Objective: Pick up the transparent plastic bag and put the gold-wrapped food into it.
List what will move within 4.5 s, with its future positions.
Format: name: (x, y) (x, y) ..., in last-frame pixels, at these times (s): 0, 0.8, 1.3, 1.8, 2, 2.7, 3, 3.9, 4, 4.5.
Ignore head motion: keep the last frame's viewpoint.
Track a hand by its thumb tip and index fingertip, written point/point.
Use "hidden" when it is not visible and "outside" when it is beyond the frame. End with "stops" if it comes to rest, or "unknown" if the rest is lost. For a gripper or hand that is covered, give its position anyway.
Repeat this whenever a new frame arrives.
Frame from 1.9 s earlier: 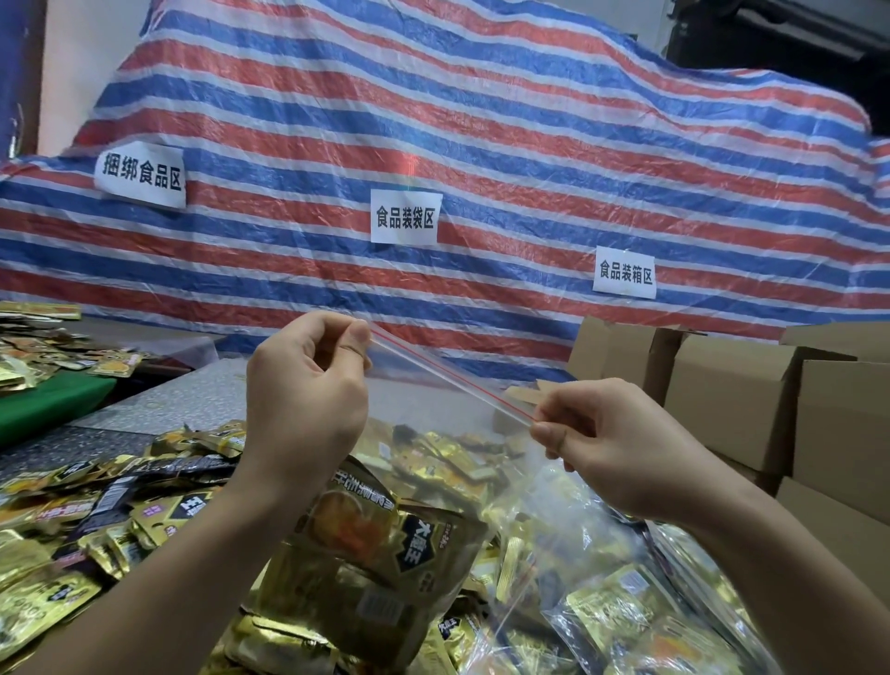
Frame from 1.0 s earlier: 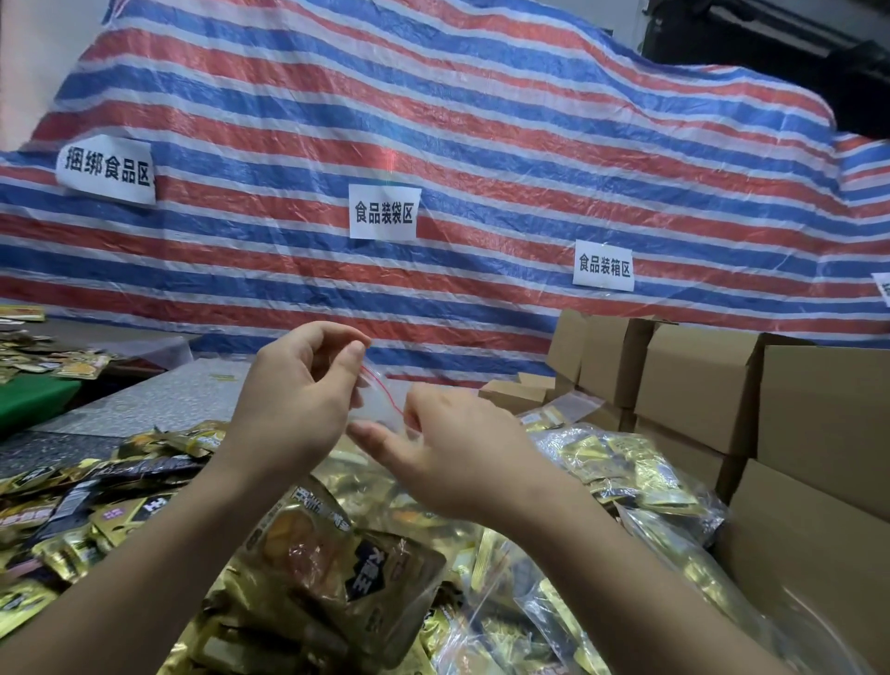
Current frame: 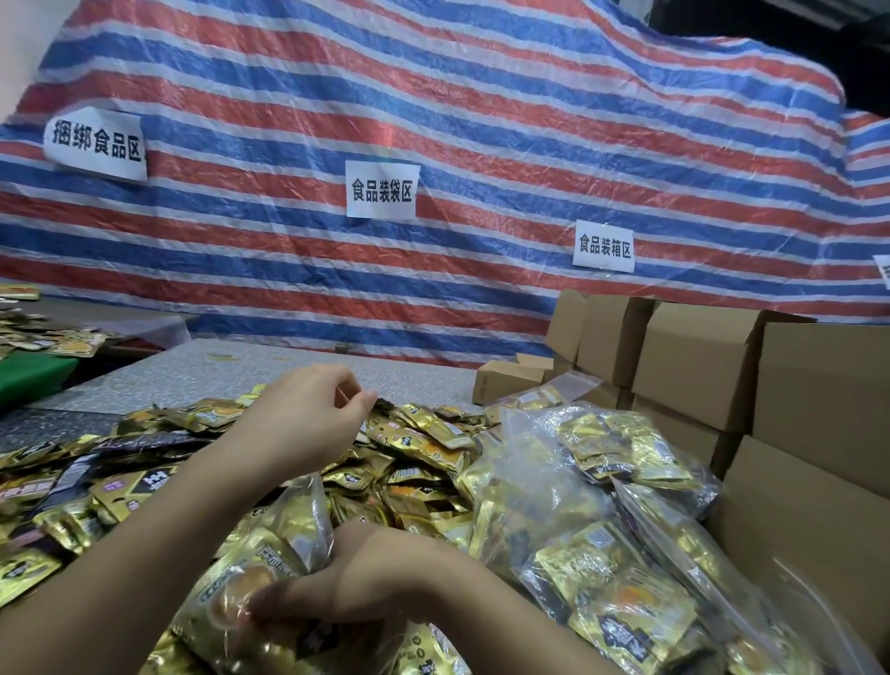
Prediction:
clear red-zip bag of gold packets: (285, 592) (550, 369) (606, 439) (574, 445) (567, 448) (600, 453) (619, 462) stops
left hand: (376, 382)/(363, 397) (380, 350)/(382, 359) (400, 370)/(403, 374) (401, 370)/(400, 372) (403, 373)/(402, 376) (407, 380)/(405, 388) (405, 378)/(405, 387) (407, 382)/(406, 403) (387, 389)/(387, 412) (25, 406)/outside
right hand: (253, 595)/(302, 594) (548, 338)/(557, 370) (604, 406)/(625, 424) (585, 407)/(611, 411) (588, 392)/(592, 411) (660, 431)/(676, 419) (640, 384)/(657, 377) (407, 458)/(399, 511) (410, 469)/(395, 520) (404, 461)/(387, 502)

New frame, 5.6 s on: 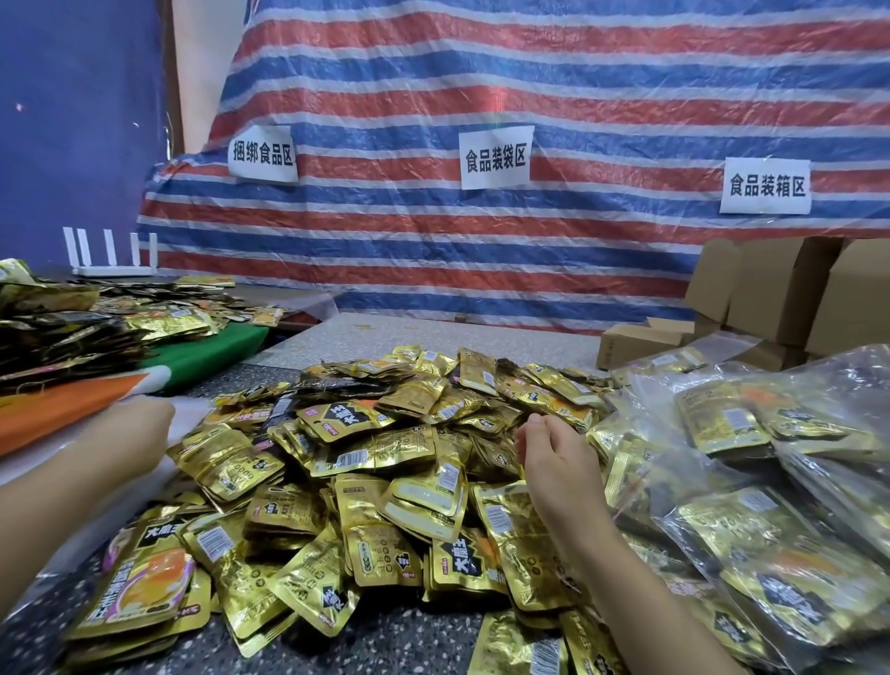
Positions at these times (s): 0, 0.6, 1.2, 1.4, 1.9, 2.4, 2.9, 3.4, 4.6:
transparent zip plastic bag: (132, 470) (319, 336) (492, 438) (494, 447) (414, 428) (452, 475) (458, 439) (465, 441) (513, 421)
left hand: (140, 429)/(153, 439) (307, 349)/(314, 334) (512, 483)/(528, 472) (507, 488)/(528, 440) (507, 458)/(489, 468) (526, 483)/(494, 502) (508, 464)/(500, 486) (490, 455)/(499, 459) (534, 511)/(491, 458)
right hand: (530, 413)/(520, 454) (526, 421)/(517, 453) (558, 413)/(539, 431) (539, 436)/(535, 441) (493, 443)/(485, 467) (495, 443)/(493, 487) (497, 448)/(489, 469) (491, 451)/(482, 468) (548, 428)/(556, 467)

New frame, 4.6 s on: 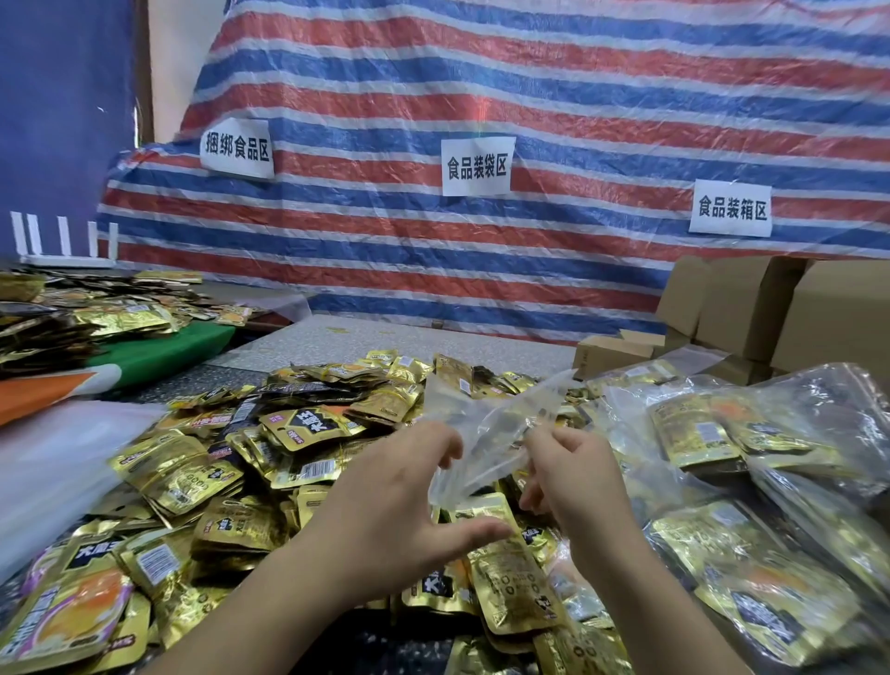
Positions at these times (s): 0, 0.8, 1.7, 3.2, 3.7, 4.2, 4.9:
transparent zip plastic bag: (489, 431) (456, 407) (449, 433) (482, 519) (476, 517) (484, 550) (473, 538)
bundle of gold food packets: hidden hidden (567, 445) (528, 413) (536, 415) (502, 432) (502, 430)
left hand: (511, 529)/(466, 470) (368, 382)/(391, 399) (348, 357)/(366, 352) (414, 403)/(440, 410) (398, 388)/(431, 394) (412, 403)/(435, 411) (428, 401)/(441, 421)
right hand: (525, 439)/(533, 480) (536, 446)/(535, 460) (551, 451)/(562, 461) (535, 402)/(511, 400) (540, 402)/(513, 402) (499, 431)/(486, 408) (493, 422)/(492, 396)

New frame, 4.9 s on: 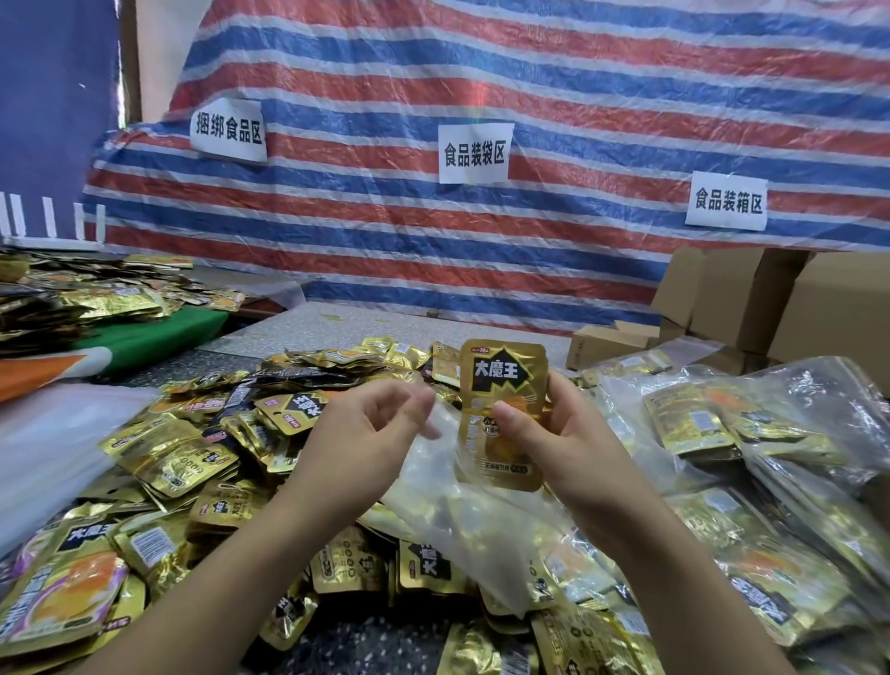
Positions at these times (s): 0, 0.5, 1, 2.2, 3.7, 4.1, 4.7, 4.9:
transparent zip plastic bag: (473, 522) (468, 522) (466, 506) (489, 423) (448, 417) (408, 454) (394, 454) (394, 458)
bundle of gold food packets: (502, 415) (491, 430) (486, 436) (500, 390) (439, 544) (404, 540) stops
left hand: (428, 385)/(440, 406) (419, 379)/(438, 421) (415, 374)/(436, 413) (458, 298)/(472, 349) (414, 235)/(434, 273) (358, 299)/(382, 329) (361, 323)/(383, 343) (372, 331)/(387, 343)
right hand: (493, 407)/(492, 381) (476, 429)/(476, 395) (478, 439)/(464, 409) (490, 383)/(493, 392) (582, 255)/(554, 289) (498, 414)/(485, 407) (466, 419)/(456, 399) (475, 425)/(456, 424)

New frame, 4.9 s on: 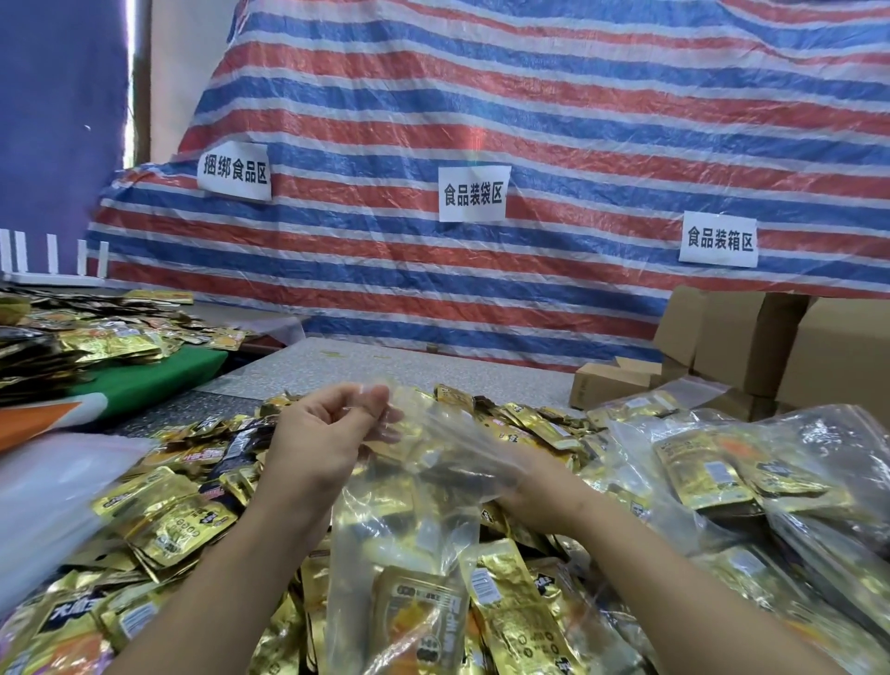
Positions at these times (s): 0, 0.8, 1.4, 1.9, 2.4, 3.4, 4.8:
transparent zip plastic bag: (407, 526) (415, 531) (415, 534) (417, 541) (415, 543) (409, 551) (479, 538)
bundle of gold food packets: (416, 626) (421, 634) (417, 635) (417, 639) (418, 642) (420, 650) (470, 660)
bundle of gold food packets: hidden (548, 348) (527, 363) (507, 395) (508, 394) (508, 403) (555, 337)
left hand: (384, 389)/(400, 400) (404, 408)/(407, 412) (416, 425)/(415, 410) (422, 428)/(421, 412) (423, 427)/(428, 412) (411, 400)/(431, 431) (511, 413)/(514, 398)
right hand: (485, 477)/(465, 475) (581, 342)/(555, 333) (559, 351)/(538, 344) (538, 373)/(515, 370) (536, 379)/(513, 370) (540, 395)/(522, 379) (584, 313)/(566, 299)

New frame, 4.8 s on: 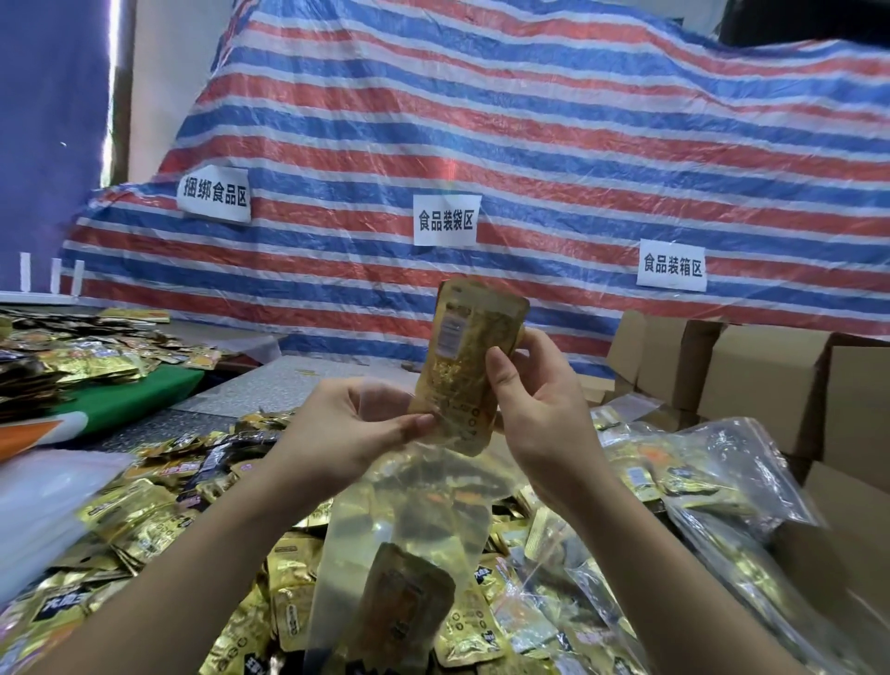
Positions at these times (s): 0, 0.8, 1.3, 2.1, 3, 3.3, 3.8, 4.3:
transparent zip plastic bag: (406, 522) (406, 533) (409, 494) (445, 512) (474, 455) (470, 454) (472, 460) (480, 463)
bundle of gold food packets: (394, 612) (391, 622) (378, 621) (411, 640) hidden hidden hidden hidden
bundle of gold food packets: (469, 366) (454, 489) (388, 529) (419, 585) (456, 511) stops
left hand: (434, 425)/(439, 413) (426, 376)/(434, 441) (413, 327)/(432, 386) (434, 362)/(432, 378) (484, 332)/(490, 348) (476, 334)/(486, 350) (482, 340)/(493, 354) (480, 345)/(488, 359)
right hand: (490, 348)/(477, 337) (446, 444)/(447, 460) (425, 418)/(452, 435) (465, 396)/(485, 374) (494, 353)/(489, 368) (493, 351)/(486, 370) (477, 355)/(479, 366) (476, 352)/(479, 368)

